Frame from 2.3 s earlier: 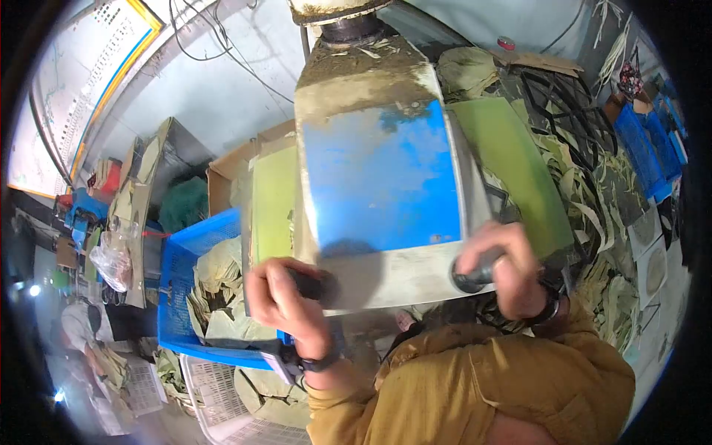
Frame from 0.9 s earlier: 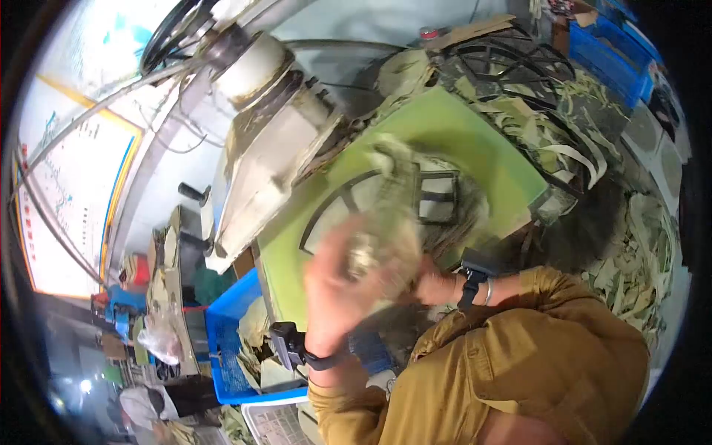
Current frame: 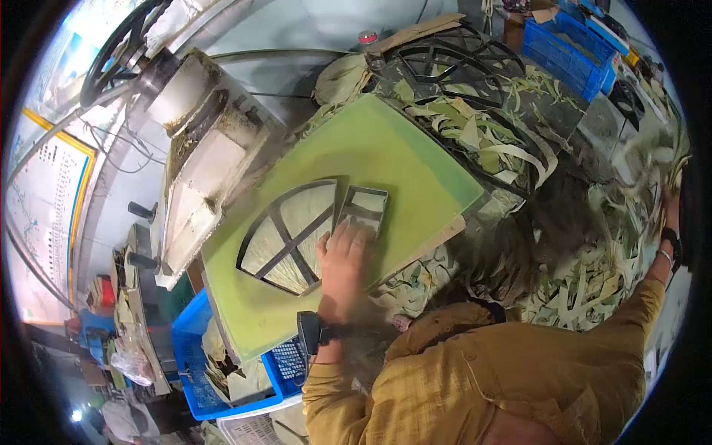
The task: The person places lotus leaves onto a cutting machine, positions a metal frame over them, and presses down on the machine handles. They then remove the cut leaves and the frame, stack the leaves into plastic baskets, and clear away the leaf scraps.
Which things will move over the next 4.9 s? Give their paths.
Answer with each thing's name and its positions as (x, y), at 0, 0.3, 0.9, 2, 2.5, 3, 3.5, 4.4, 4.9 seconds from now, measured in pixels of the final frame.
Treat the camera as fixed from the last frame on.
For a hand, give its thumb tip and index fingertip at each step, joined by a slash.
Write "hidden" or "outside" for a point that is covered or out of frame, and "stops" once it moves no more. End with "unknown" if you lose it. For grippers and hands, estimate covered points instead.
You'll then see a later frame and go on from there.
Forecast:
fan-shaped metal cutting frame: (289, 243) (289, 243) (289, 243) (268, 285) (263, 295) (259, 233) (261, 228) stops
small rectangular metal cutting frame: (363, 211) (362, 211) (346, 207) (362, 148) stops
fan-cut lotus leaf stack: (291, 234) (291, 234) (291, 234) (268, 277) (280, 313) (297, 346) (296, 372) outside outside
small rectangular stack of leaf pieces: (364, 209) (364, 209) (364, 209) (364, 209) (364, 209) (364, 209) (371, 222) (204, 359) (192, 304)
left hand: (368, 254)/(365, 229) (374, 248)/(370, 229) (368, 249)/(367, 239) (295, 333)/(265, 308) (272, 349)/(281, 336) (284, 384)/(284, 374) (292, 412)/(291, 400) outside unknown
right hand: (664, 187)/(673, 180) (559, 155)/(556, 144) (360, 220)/(355, 215) (279, 284)/(278, 274) (266, 293)/(271, 286) (293, 220)/(286, 213) (377, 214)/(350, 206) (213, 368)/(196, 359) unknown

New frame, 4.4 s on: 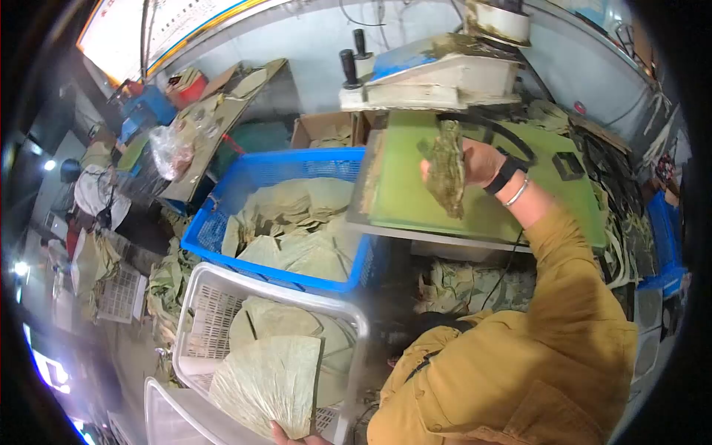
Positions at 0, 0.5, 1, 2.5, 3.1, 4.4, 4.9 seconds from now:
fan-cut lotus leaf stack: (270, 380) (264, 380) (259, 379) (260, 336) (290, 357) stops
small rectangular stack of leaf pieces: (446, 167) (335, 142) (305, 137) hidden hidden hidden hidden

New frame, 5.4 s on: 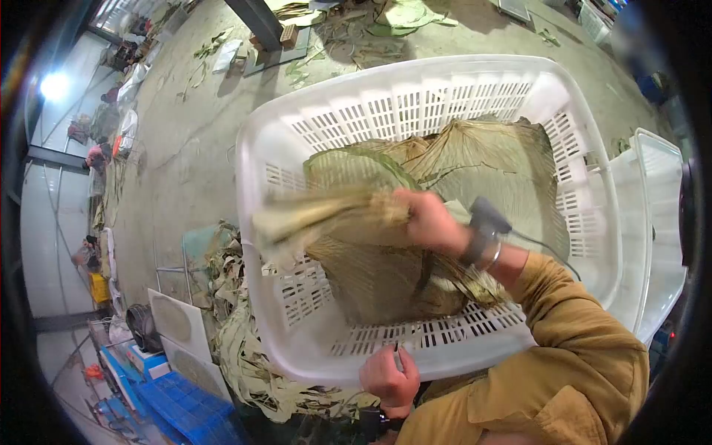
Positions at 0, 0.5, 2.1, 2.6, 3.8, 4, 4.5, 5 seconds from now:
stack of folded lotus leaves: (334, 217) (487, 209) hidden hidden (613, 408) (613, 422) hidden outside
left hand: (401, 352)/(393, 347) (515, 358)/(514, 311) unknown
right hand: (393, 223)/(382, 204) (593, 310)/(570, 278) unknown

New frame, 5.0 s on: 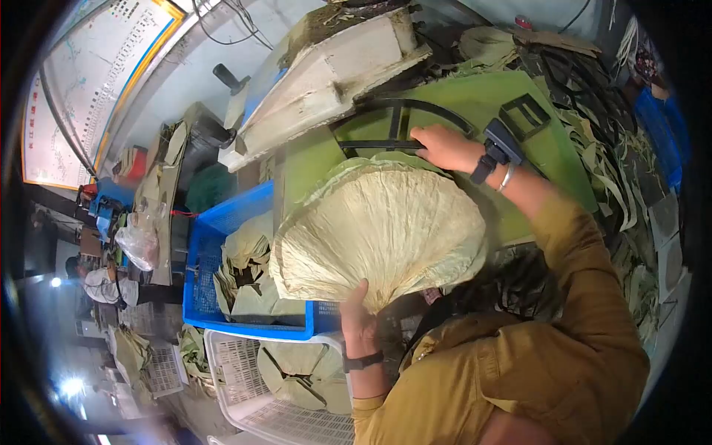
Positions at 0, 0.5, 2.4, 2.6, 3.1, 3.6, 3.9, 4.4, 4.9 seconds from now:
fan-shaped metal cutting frame: (395, 141) (458, 114) hidden hidden hidden hidden hidden hidden hidden
larger fan-shaped metal cutting frame: hidden hidden hidden hidden hidden (424, 164) (410, 168) (412, 169) (468, 122)
stack of folded lotus leaves: (378, 228) (361, 239) (440, 166) (426, 182) (429, 183) (409, 184) (400, 188) (402, 188) (418, 200)
left hand: (364, 283)/(355, 271) (343, 284)/(333, 268) (439, 197)/(435, 197) (417, 222)/(409, 225) (414, 215)/(405, 218) (416, 216)/(411, 213) (415, 215)/(412, 210) (413, 228)/(415, 226) (402, 252)/(406, 253)
right hand: (418, 151)/(419, 138) (483, 121)/(490, 116) (617, 122)/(617, 117) (618, 122)/(617, 117) (606, 95)/(603, 89) (452, 163)/(429, 142) (431, 171)/(412, 150) (430, 173)/(413, 153) (485, 138)/(472, 113)

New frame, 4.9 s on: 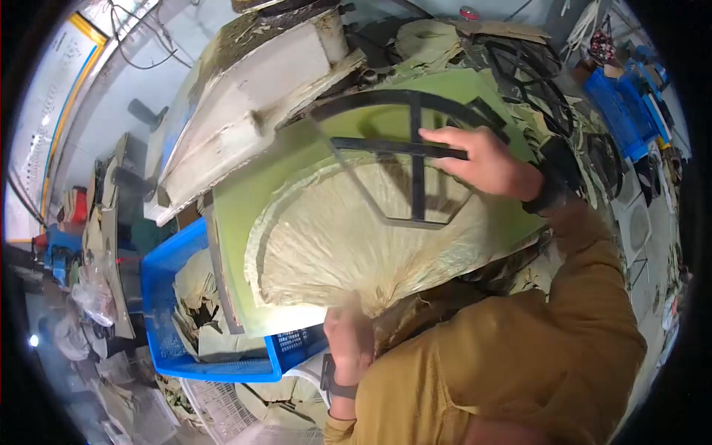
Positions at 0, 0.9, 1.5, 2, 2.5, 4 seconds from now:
blue and white press swing arm with handles: (239, 117) (239, 117) (239, 117) (250, 98) (241, 139) (324, 181)
larger fan-shaped metal cutting frame: (414, 149) (357, 217) stops
left hand: (352, 296)/(357, 294) (360, 293)/(369, 298) (323, 305)/(332, 316) (110, 165)/(116, 159) (121, 239)/(127, 230) (205, 305)/(217, 286)
right hand: (436, 168)/(419, 139) (378, 220)/(354, 198) (385, 225)/(361, 200) (420, 260)/(414, 231) (432, 195)/(429, 179) (430, 298)/(414, 306)

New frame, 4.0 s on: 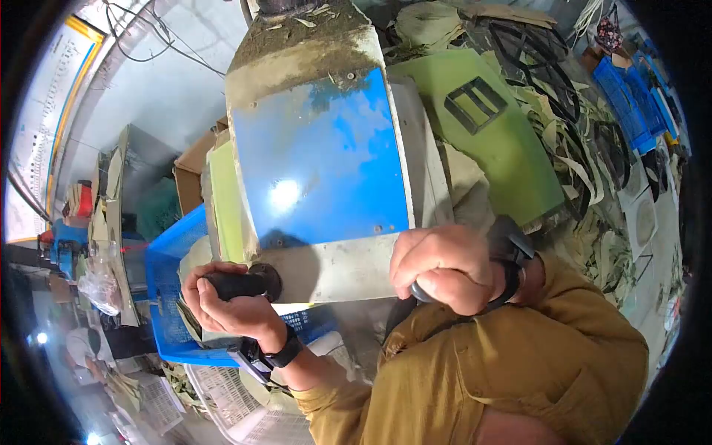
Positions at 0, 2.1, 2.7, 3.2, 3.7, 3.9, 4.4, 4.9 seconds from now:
blue and white press swing arm with handles: (320, 161) (235, 80) stops
larger fan-shaped metal cutting frame: (358, 198) (358, 198) (328, 245) (327, 227) (324, 181) (343, 167) (337, 169) (337, 169)
stack of folded lotus leaves: (462, 189) (462, 189) (305, 266) (282, 276) (291, 337) (195, 344) (135, 275) (172, 277)
left hand: (195, 283)/(208, 264) (374, 269)/(361, 256) (351, 307)/(326, 280) (296, 316)/(261, 310) (296, 356)/(295, 339) (203, 381)/(204, 366) (138, 295)/(140, 291) (188, 286)/(190, 284)
right hand: (418, 277)/(401, 284) (645, 236)/(656, 228) (368, 247)/(365, 228) (351, 238)/(343, 225) (369, 190)/(362, 180) (367, 177)/(360, 167) (377, 174)/(386, 160) (403, 161)/(413, 151)

